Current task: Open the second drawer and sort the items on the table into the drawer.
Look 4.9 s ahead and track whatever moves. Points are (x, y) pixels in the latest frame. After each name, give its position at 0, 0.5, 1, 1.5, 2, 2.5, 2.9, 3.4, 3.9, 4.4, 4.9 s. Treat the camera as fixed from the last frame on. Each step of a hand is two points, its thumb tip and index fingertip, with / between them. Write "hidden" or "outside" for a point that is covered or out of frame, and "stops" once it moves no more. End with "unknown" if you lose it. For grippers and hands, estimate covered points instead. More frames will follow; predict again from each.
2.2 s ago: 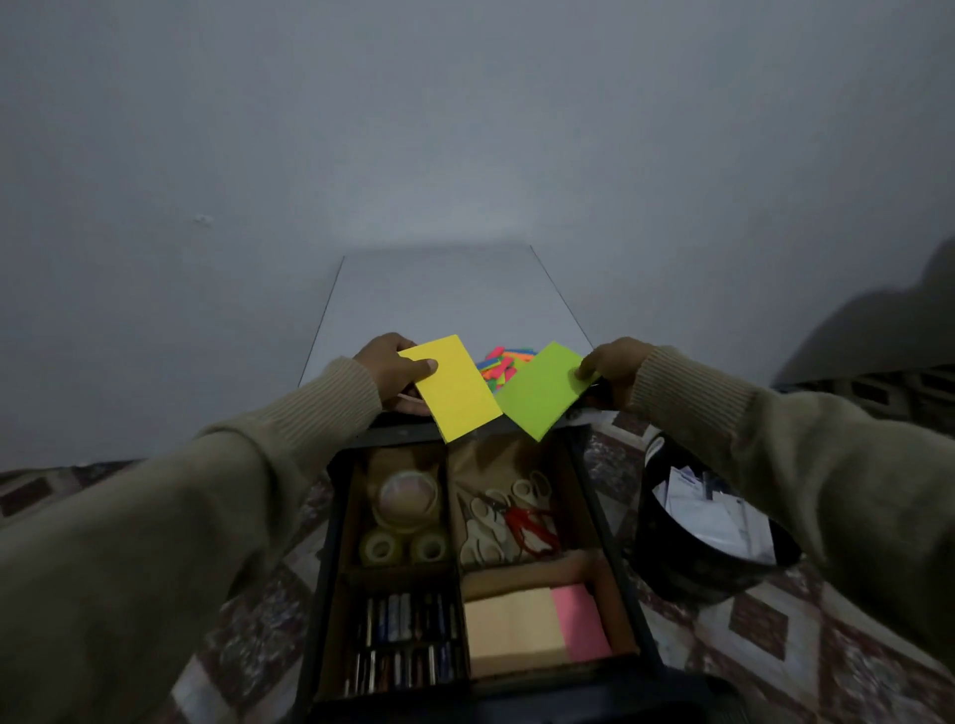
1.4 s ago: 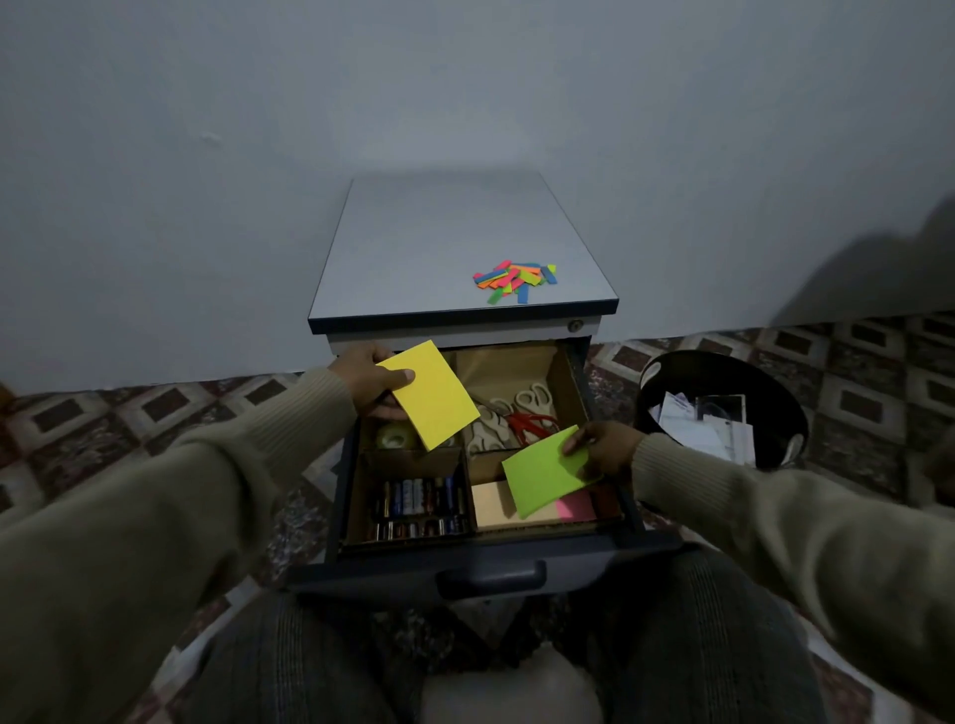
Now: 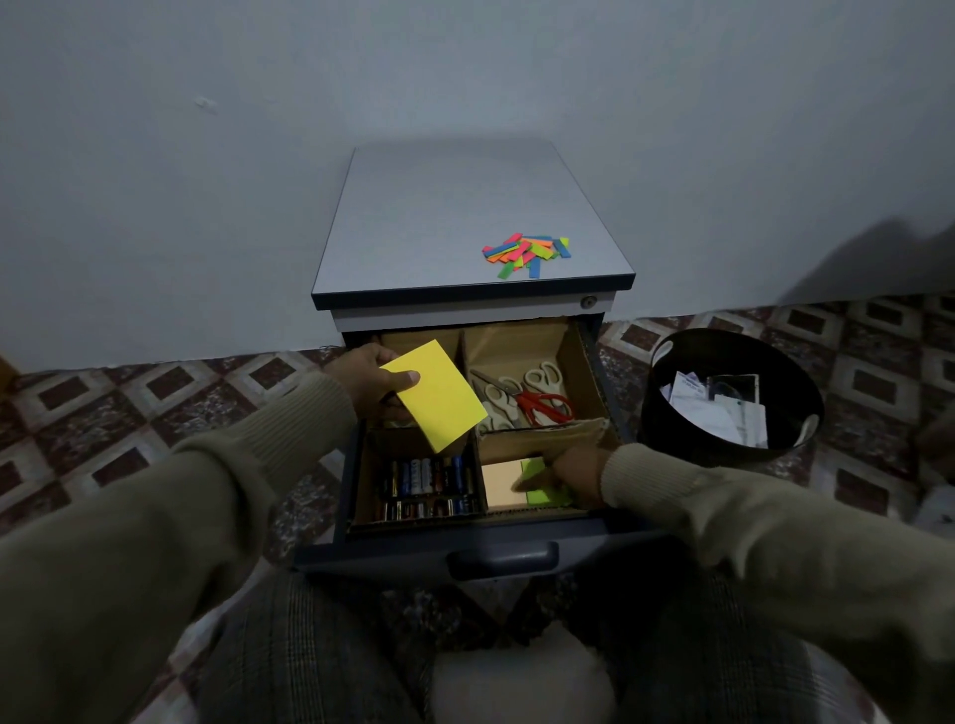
yellow sticky note pad: (436, 394) (480, 390) (518, 401) (531, 459) (529, 480) (527, 482) (526, 483) (524, 492) stops
green sticky note pad: (540, 484) (582, 482) stops
left hand: (415, 378)/(402, 365) (462, 394)/(454, 381) (488, 401)/(471, 391) (455, 437)/(437, 402) (457, 450)/(438, 411) (458, 449)/(441, 413) (461, 449)/(442, 415) (473, 372)/(477, 365) (516, 264)/(518, 267) (517, 250)/(505, 241) (507, 235)/(497, 240)
right hand: (534, 501)/(523, 468) (539, 405)/(529, 400) (560, 406)/(559, 405) (565, 450)/(567, 444) (559, 474)/(558, 462) (575, 458)/(569, 454) (577, 480)/(562, 468) (573, 401)/(573, 397) (577, 273)/(579, 267) (561, 248)/(575, 244) (568, 245)/(571, 245)

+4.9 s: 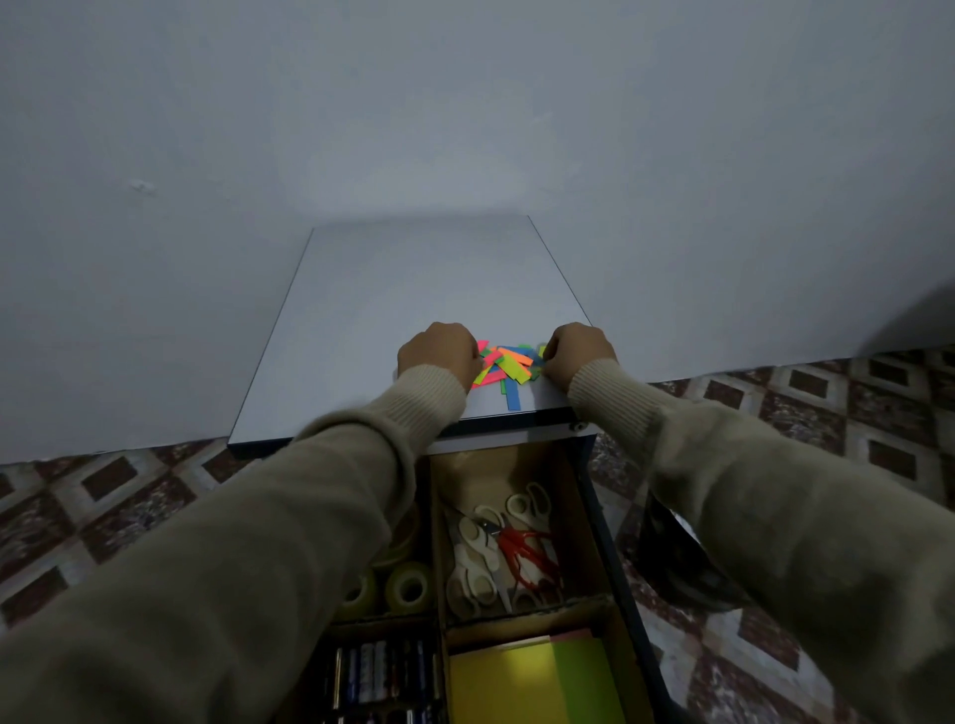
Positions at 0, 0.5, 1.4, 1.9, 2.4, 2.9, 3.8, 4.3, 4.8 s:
blue sticky flag strip: hidden hidden hidden (513, 355) (511, 363) (510, 392) (474, 372) (469, 395) (474, 504)
pink sticky flag strip: hidden (485, 345) (441, 350) (455, 355) (453, 352) (426, 355) (409, 377) (418, 404) (412, 494)
left hand: (476, 350)/(466, 352) (470, 357)/(466, 348) (435, 357)/(431, 347) (443, 361)/(440, 351) (436, 353)/(438, 346) (420, 359)/(413, 350) (397, 375)/(397, 369) (406, 397)/(404, 389) (400, 498)/(395, 483)
right hand: (550, 356)/(553, 353) (542, 353)/(548, 351) (509, 359)/(521, 354) (520, 359)/(521, 355) (522, 359)/(517, 357) (516, 383)/(490, 378) (491, 371)/(487, 366) (481, 387)/(481, 383) (484, 492)/(482, 494)

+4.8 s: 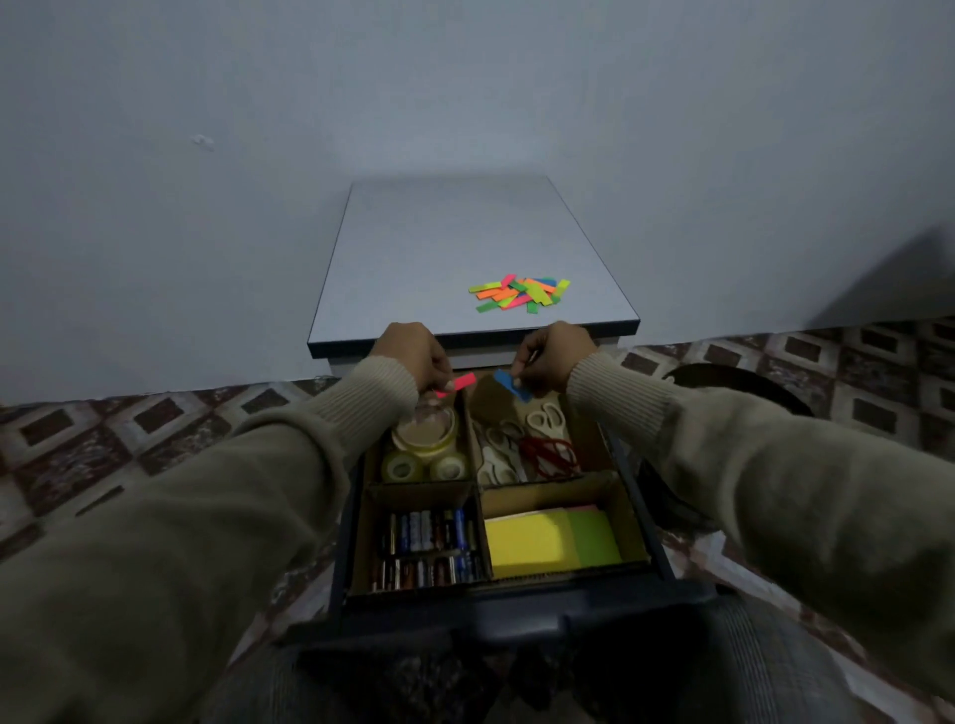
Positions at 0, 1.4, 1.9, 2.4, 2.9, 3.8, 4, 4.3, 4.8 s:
blue sticky flag strip: (512, 385) (492, 535) (491, 552) stops
pink sticky flag strip: (460, 382) (457, 483) (471, 484) (492, 470) (513, 515) (507, 550) stops
left hand: (451, 383)/(445, 375) (443, 481)/(444, 477) (458, 490)/(458, 485) (491, 478)/(490, 477) (447, 479)/(445, 454) (438, 528)/(430, 495) (436, 526)/(430, 491) (434, 530)/(432, 488) (444, 505)/(442, 466)
right hand: (518, 382)/(518, 379) (502, 523)/(506, 507) (512, 521)/(507, 518) (501, 477)/(505, 472) (522, 514)/(523, 508) (513, 533)/(512, 522) (510, 532)/(510, 524) (509, 535)/(510, 525) (524, 510)/(524, 513)

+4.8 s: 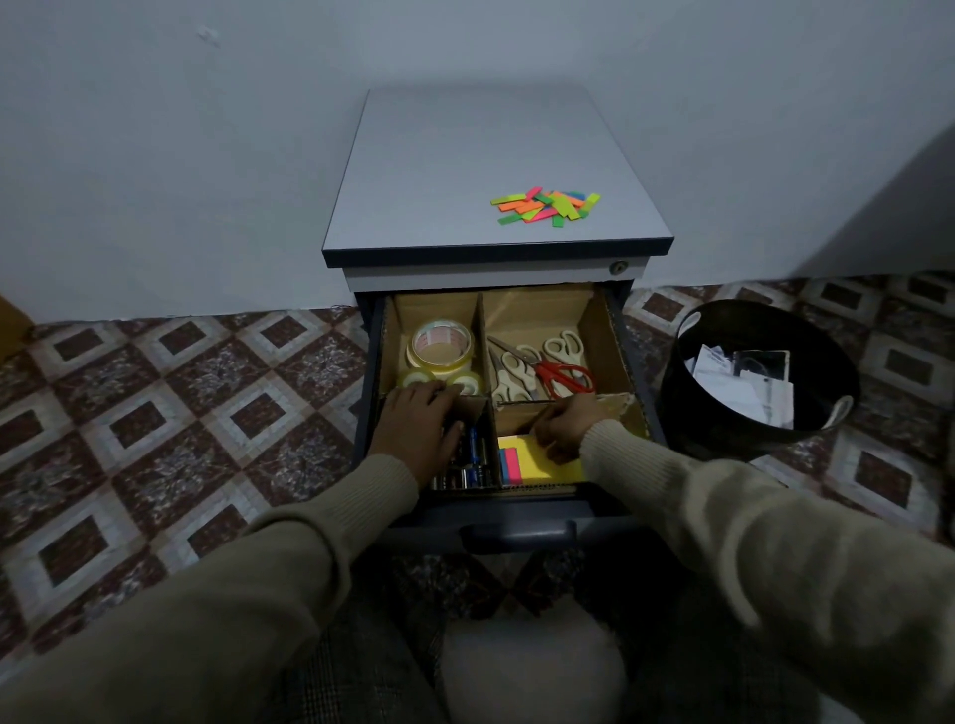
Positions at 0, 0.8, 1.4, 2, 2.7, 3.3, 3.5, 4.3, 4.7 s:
yellow sticky flag strip: hidden (562, 212) (562, 212) (571, 194) (584, 180) (529, 191) (524, 193) (524, 168) (509, 200)
orange sticky flag strip: hidden (515, 198) (511, 192) (508, 187) (505, 196) (463, 182) (453, 190) (460, 187) (456, 206)
left hand: (459, 415)/(458, 379) (506, 233)/(506, 229) (529, 200)/(517, 200) (501, 188)/(497, 183) (495, 204)/(490, 195) (456, 185)/(456, 179) (445, 192)/(443, 187) (451, 189)/(453, 182) (444, 200)/(446, 197)
right hand: (538, 426)/(538, 429) (599, 234)/(605, 236) (565, 206)/(576, 201) (576, 195)/(580, 196) (589, 179)/(587, 180) (549, 174)/(526, 174) (545, 180)/(519, 178) (537, 159)/(531, 162) (521, 192)/(519, 193)

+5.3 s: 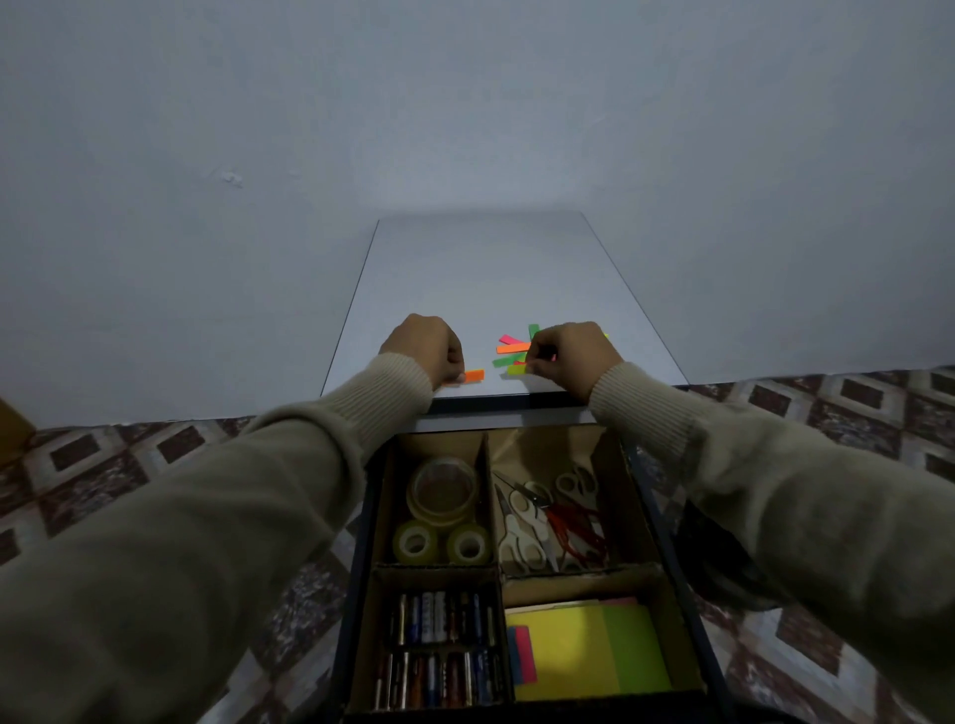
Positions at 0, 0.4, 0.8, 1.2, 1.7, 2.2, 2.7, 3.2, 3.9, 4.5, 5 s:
yellow sticky flag strip: (516, 369) (529, 423) (550, 551) (551, 622) (542, 635) (539, 643) (535, 651) stops
orange sticky flag strip: (470, 376) (480, 423) (480, 502) (475, 540) (473, 556) (478, 559) (485, 563) (522, 565) (547, 574) (550, 637) (551, 642)
left hand: (460, 367)/(456, 361) (464, 424)/(465, 419) (464, 507)/(460, 491) (463, 549)/(458, 538) (463, 569)/(458, 564) (467, 571)/(463, 565) (476, 569)/(474, 563) (521, 585)/(516, 582) (520, 571)/(517, 565) (489, 605)/(479, 550) (488, 606)/(482, 550)
right hand: (529, 353)/(530, 353) (540, 418)/(544, 425) (557, 548)/(561, 546) (558, 622)/(553, 601) (555, 628)/(555, 608) (557, 631)/(564, 615) (547, 649)/(547, 634) (545, 584)/(552, 583) (557, 589)/(561, 583) (566, 624)/(560, 616) (563, 636)/(558, 620)

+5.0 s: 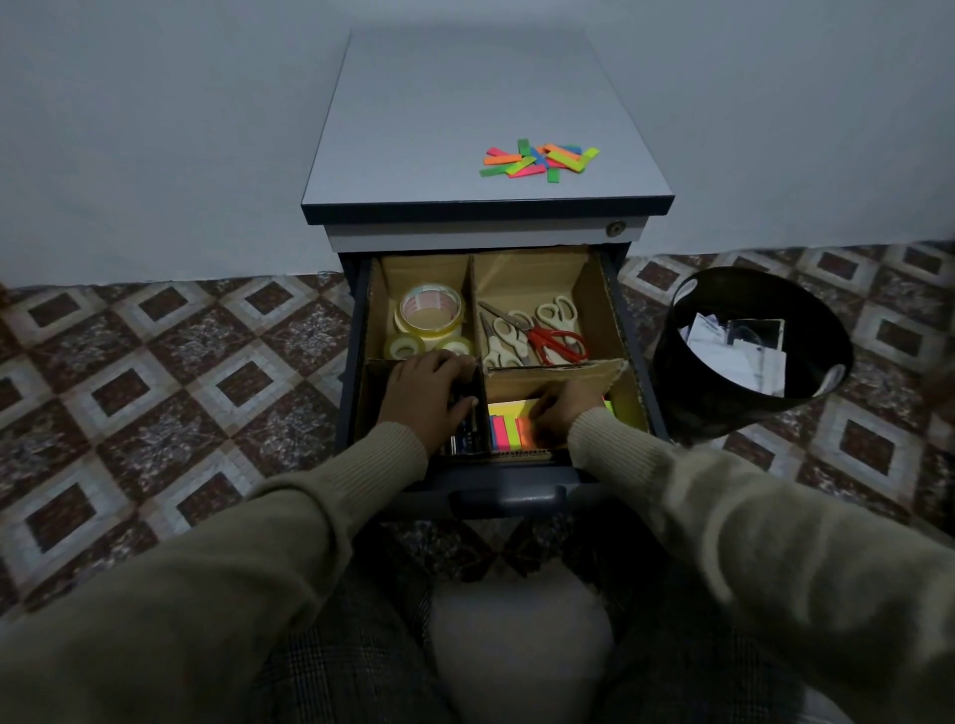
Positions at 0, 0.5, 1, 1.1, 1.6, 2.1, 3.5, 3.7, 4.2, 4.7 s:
orange sticky flag strip: (501, 160) (501, 160) (501, 160) (501, 160) (501, 160) (491, 147) (500, 140) (485, 137) (503, 154) (485, 142)
orange sticky flag strip: hidden (559, 157) (559, 157) (559, 157) (559, 157) (553, 153) (554, 169) (552, 170) (557, 163) (568, 138)
left hand: (471, 391)/(466, 349) (478, 340)/(480, 314) (497, 202)/(495, 193) (497, 182)/(493, 176) (501, 149)/(503, 141) (484, 151)/(479, 148) (493, 147)/(486, 146) (478, 143)/(472, 141) (494, 163)/(494, 154) (471, 149)/(471, 142)
right hand: (536, 419)/(532, 411) (567, 358)/(569, 360) (609, 205)/(608, 209) (604, 189)/(606, 188) (578, 149)/(579, 143) (573, 146)/(573, 144) (570, 157)/(558, 143) (562, 159)/(552, 145) (576, 150)/(572, 150) (578, 145)/(574, 140)

